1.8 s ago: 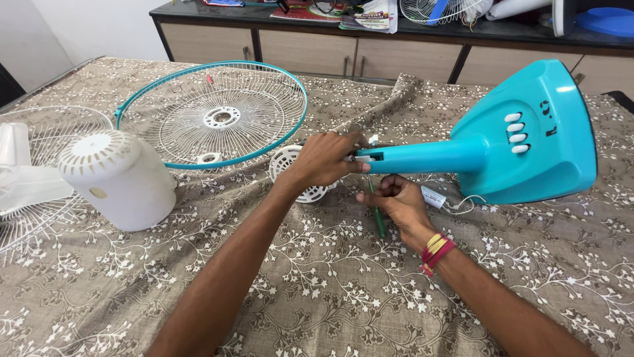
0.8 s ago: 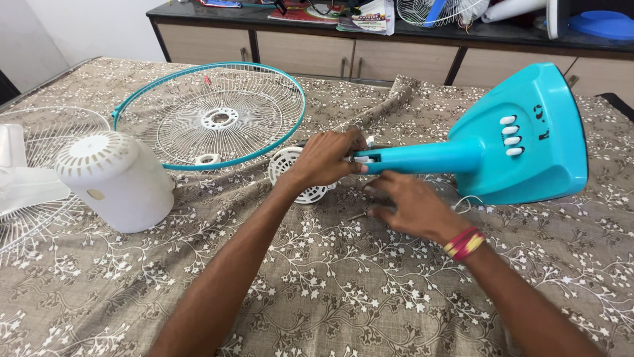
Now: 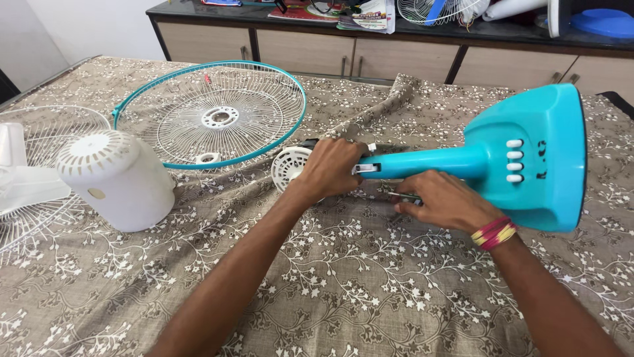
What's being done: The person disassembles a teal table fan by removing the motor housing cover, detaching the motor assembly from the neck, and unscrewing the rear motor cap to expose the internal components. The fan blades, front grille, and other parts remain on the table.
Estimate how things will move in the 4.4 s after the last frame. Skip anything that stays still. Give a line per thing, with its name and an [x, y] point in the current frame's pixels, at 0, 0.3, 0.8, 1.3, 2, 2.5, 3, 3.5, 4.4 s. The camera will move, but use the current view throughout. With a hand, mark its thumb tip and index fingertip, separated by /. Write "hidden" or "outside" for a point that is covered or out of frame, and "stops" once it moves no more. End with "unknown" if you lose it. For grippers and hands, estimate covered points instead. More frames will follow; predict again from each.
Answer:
teal fan base with neck: [503, 163] [505, 169] [536, 172] [512, 146] [482, 128] [493, 133] [498, 136] [484, 134] [484, 134]
fan motor with white perforated cap: [309, 171] [309, 171] [299, 171] [300, 171] [295, 168] [290, 168] [293, 168] [296, 169] [299, 171]
green-handled screwdriver: [406, 197] [416, 183] [433, 159] [424, 150] [414, 138] [422, 127] [416, 141] [378, 181] [394, 176]
left hand: [350, 175]/[358, 161] [350, 177]/[361, 158] [337, 155]/[348, 151] [338, 166]/[353, 158] [328, 181]/[344, 171] [323, 183]/[343, 172] [328, 180]/[349, 174] [336, 192]/[350, 185] [374, 270]/[381, 261]
right hand: [401, 206]/[394, 195] [397, 191]/[400, 157] [428, 174]/[423, 142] [428, 201]/[410, 164] [416, 172]/[408, 155] [421, 156]/[419, 142] [408, 165]/[409, 139] [388, 186]/[367, 171] [378, 180]/[377, 172]

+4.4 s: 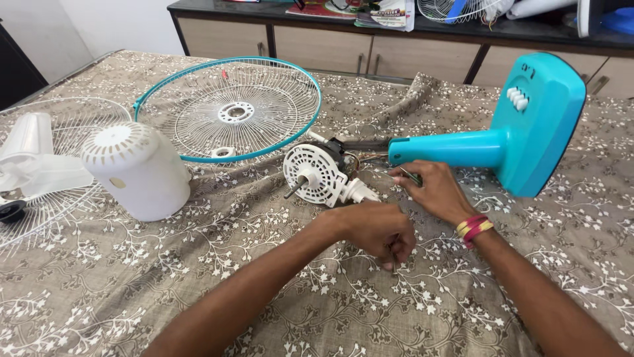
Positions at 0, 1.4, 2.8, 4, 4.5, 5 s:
green-handled screwdriver: [409, 176] [375, 178] [378, 176] [377, 178] [376, 187] [378, 181]
metal bolt: [394, 266] [319, 183] [311, 191] [310, 191] [309, 190] [303, 182]
left hand: [386, 270]/[394, 261] [315, 187]/[315, 181] [312, 194]/[310, 196] [309, 195]/[307, 195] [309, 193]/[305, 194] [300, 184]/[297, 184]
right hand: [393, 180]/[392, 172] [332, 191]/[333, 173] [356, 167]/[346, 191] [355, 168]/[350, 200] [350, 172]/[347, 211] [355, 167]/[364, 213]

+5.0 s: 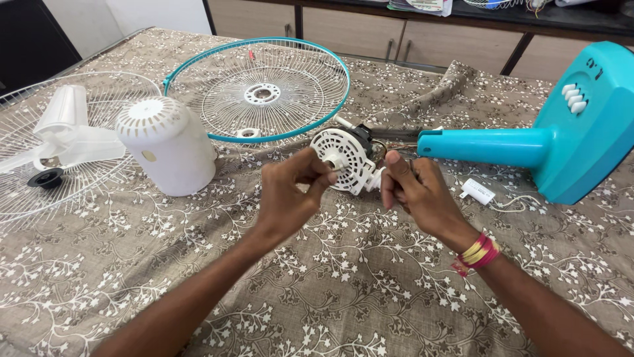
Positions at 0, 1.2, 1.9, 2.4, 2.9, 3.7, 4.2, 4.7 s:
fan motor with white perforated cap: [345, 158] [345, 158] [345, 158] [345, 158] [345, 158] [349, 164] [373, 175] [369, 174]
green-handled screwdriver: [414, 174] [431, 210] [431, 210] [431, 211] [434, 210] [445, 196] [452, 187] [447, 189]
metal bolt: [336, 170] hidden hidden hidden hidden [249, 170] stops
left hand: [330, 172]/[327, 172] [251, 179]/[252, 173] [268, 216]/[272, 209] [247, 169]/[246, 170] [243, 159]/[250, 154] [328, 160]/[324, 145] [355, 176]/[343, 158] [351, 172]/[339, 157]
right hand: [392, 157]/[394, 206] [415, 213]/[415, 205] [413, 212]/[415, 206] [414, 213]/[416, 207] [415, 209]/[415, 203] [412, 194]/[411, 181] [439, 197]/[446, 185] [429, 190]/[433, 177]

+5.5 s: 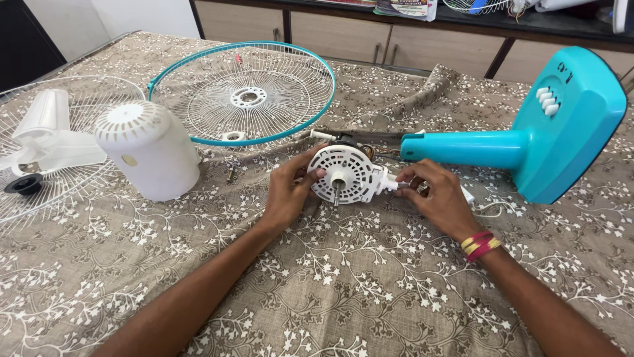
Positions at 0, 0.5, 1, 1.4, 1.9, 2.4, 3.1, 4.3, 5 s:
green-handled screwdriver: [421, 188] [422, 190] [417, 193] [415, 193] [417, 189] [413, 186] [420, 205] [430, 210] [396, 198]
left hand: [323, 173]/[323, 147] [323, 172]/[322, 146] [320, 171]/[319, 148] [317, 170]/[316, 146] [310, 167]/[308, 145] [304, 166]/[305, 150] [317, 175]/[312, 154] [332, 179]/[324, 162] [353, 159]/[361, 149]
right hand: [397, 194]/[397, 180] [397, 191]/[402, 183] [395, 190]/[399, 183] [393, 192]/[401, 185] [390, 192]/[394, 179] [390, 186]/[390, 179] [401, 180]/[411, 159] [439, 219]/[452, 223] [381, 199]/[385, 186]

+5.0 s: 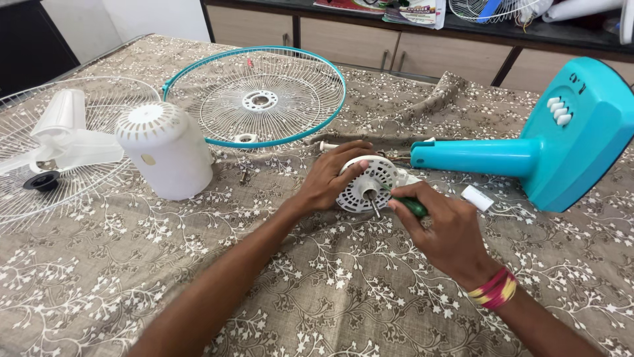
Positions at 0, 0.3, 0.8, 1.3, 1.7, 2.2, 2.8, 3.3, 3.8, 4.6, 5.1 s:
fan motor with white perforated cap: [366, 181] [368, 165] [368, 160] stops
green-handled screwdriver: [408, 204] [412, 176] [406, 137] [405, 139] [401, 141] [394, 141] [396, 144] [384, 141] [375, 143] [381, 146] [375, 143]
left hand: [364, 165]/[371, 155] [358, 136]/[361, 134] [356, 130]/[359, 131] [356, 129]/[358, 134] [355, 130]/[358, 135] [355, 130]/[358, 135] [353, 128]/[358, 139] [351, 128]/[355, 136] stops
right hand: [393, 205]/[397, 192] [401, 179]/[409, 166] [388, 138]/[400, 129] [386, 142]/[398, 133] [382, 143]/[394, 136] [376, 143]/[387, 134] [379, 147]/[387, 140] [377, 149]/[384, 131] [385, 161]/[377, 152] [376, 153]/[385, 141] [376, 149]/[380, 135]

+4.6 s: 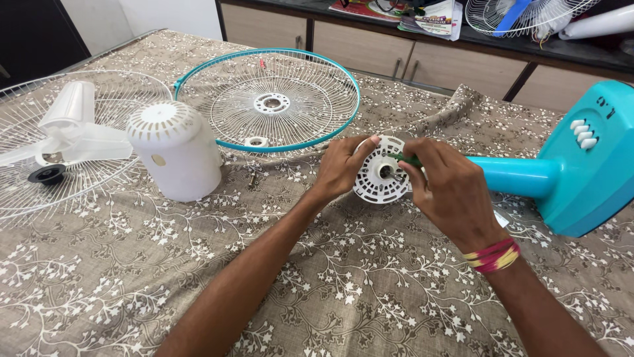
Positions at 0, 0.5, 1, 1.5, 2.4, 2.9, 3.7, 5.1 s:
green-handled screwdriver: [407, 159] [401, 155] [408, 153] [412, 154] [417, 150] [412, 153] stops
right hand: [401, 166]/[412, 154] [402, 161]/[407, 147] [401, 166]/[406, 142] [405, 161]/[414, 139] [406, 160]/[407, 144] [419, 161]/[409, 139] [403, 164]/[414, 132] [411, 165]/[408, 153]

